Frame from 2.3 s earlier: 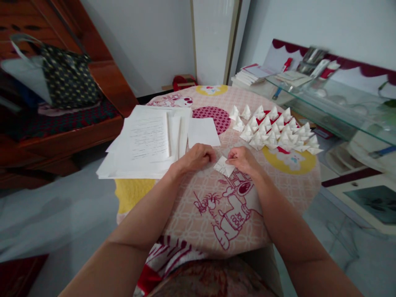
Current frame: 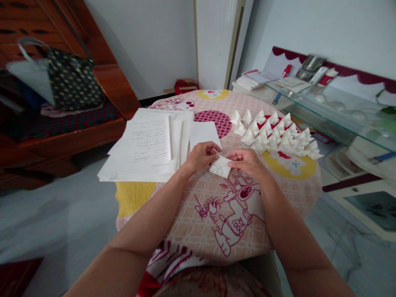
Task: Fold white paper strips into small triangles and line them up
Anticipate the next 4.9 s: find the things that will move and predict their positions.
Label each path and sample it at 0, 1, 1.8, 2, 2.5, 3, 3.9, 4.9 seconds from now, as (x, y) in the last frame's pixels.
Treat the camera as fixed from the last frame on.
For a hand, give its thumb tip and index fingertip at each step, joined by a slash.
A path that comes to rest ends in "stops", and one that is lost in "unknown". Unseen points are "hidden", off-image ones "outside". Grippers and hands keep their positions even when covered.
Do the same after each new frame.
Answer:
left hand: (218, 157)/(221, 152) (216, 168)/(213, 170) (215, 169)/(211, 170) (214, 169)/(212, 169) (213, 167)/(211, 168) (215, 169)/(213, 169) (222, 176)/(219, 180) (215, 166)/(213, 169)
right hand: (228, 164)/(226, 160) (226, 168)/(228, 170) (227, 167)/(227, 169) (227, 167)/(226, 169) (226, 166)/(226, 168) (227, 168)/(228, 169) (228, 174)/(228, 176) (225, 166)/(227, 170)

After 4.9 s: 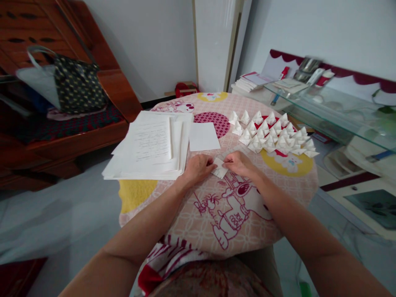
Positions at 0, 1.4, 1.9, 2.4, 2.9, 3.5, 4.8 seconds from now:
small folded white paper: (220, 168) (222, 170) (222, 170) (221, 171) (221, 171) (218, 168) (221, 160)
left hand: (214, 165)/(212, 168) (215, 167)/(219, 171) (215, 167)/(219, 172) (215, 166)/(220, 167) (212, 167)/(221, 166) (204, 163)/(217, 157) (223, 163)/(224, 161)
right hand: (224, 165)/(226, 169) (223, 167)/(226, 166) (233, 166)/(231, 166) (225, 167)/(222, 167) (224, 167)/(222, 167) (224, 167)/(222, 165) (222, 156)/(222, 158)

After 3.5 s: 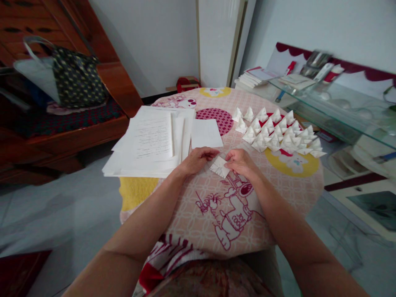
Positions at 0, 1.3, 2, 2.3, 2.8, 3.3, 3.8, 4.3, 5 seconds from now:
small folded white paper: (220, 167) (224, 158) (226, 158) (221, 155) (223, 155) (224, 161) (219, 154) (222, 162) (223, 163)
left hand: (206, 161)/(220, 155) (226, 161)/(227, 159) (224, 164)/(225, 154) (221, 155)/(215, 152) (223, 158)/(216, 152) (222, 153)/(216, 157) (216, 156)/(217, 154) (214, 168)/(218, 170) (216, 161)/(214, 166)
right hand: (227, 165)/(225, 163) (225, 154)/(225, 156) (226, 155)/(226, 157) (229, 147)/(232, 154) (223, 154)/(224, 156) (222, 162)/(221, 160) (228, 154)/(225, 159) (223, 169)/(225, 173) (227, 164)/(231, 169)

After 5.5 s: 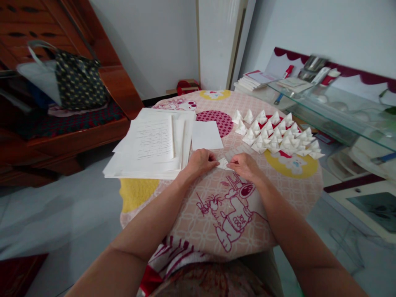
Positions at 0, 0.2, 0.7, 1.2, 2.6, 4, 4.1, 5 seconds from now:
left hand: (217, 163)/(214, 166) (216, 163)/(213, 165) (216, 162)/(213, 165) (216, 162)/(215, 162) (216, 163)/(227, 165) (212, 166)/(225, 163) (212, 166)/(225, 160) (221, 165)/(226, 165)

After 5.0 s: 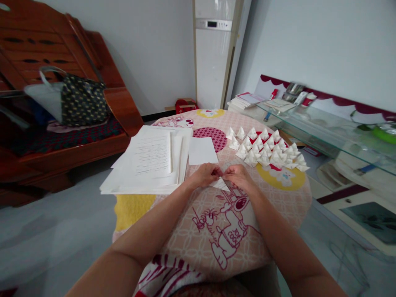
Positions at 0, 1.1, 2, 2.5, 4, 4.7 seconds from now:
small folded white paper: (220, 183) (216, 168) (218, 170) (218, 169) (221, 171) (219, 172)
left hand: (217, 179)/(222, 179) (219, 163)/(215, 165) (220, 164)/(215, 167) (219, 163)/(215, 167) (222, 163)/(223, 167) (221, 164)/(225, 167)
right hand: (223, 178)/(225, 179) (220, 168)/(220, 174) (221, 168)/(219, 171) (221, 169)/(219, 171) (228, 170)/(222, 168) (224, 169)/(222, 172)

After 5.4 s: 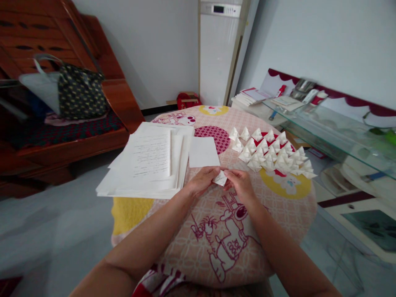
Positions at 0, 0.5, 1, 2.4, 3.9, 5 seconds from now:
left hand: (225, 170)/(230, 175) (227, 171)/(230, 175) (228, 173)/(223, 178) (221, 168)/(214, 175) (223, 174)/(224, 168) (215, 181)/(219, 183)
right hand: (223, 172)/(220, 174) (226, 170)/(225, 178) (229, 168)/(227, 176) (221, 177)/(223, 185) (221, 177)/(226, 186) (217, 187)/(220, 191)

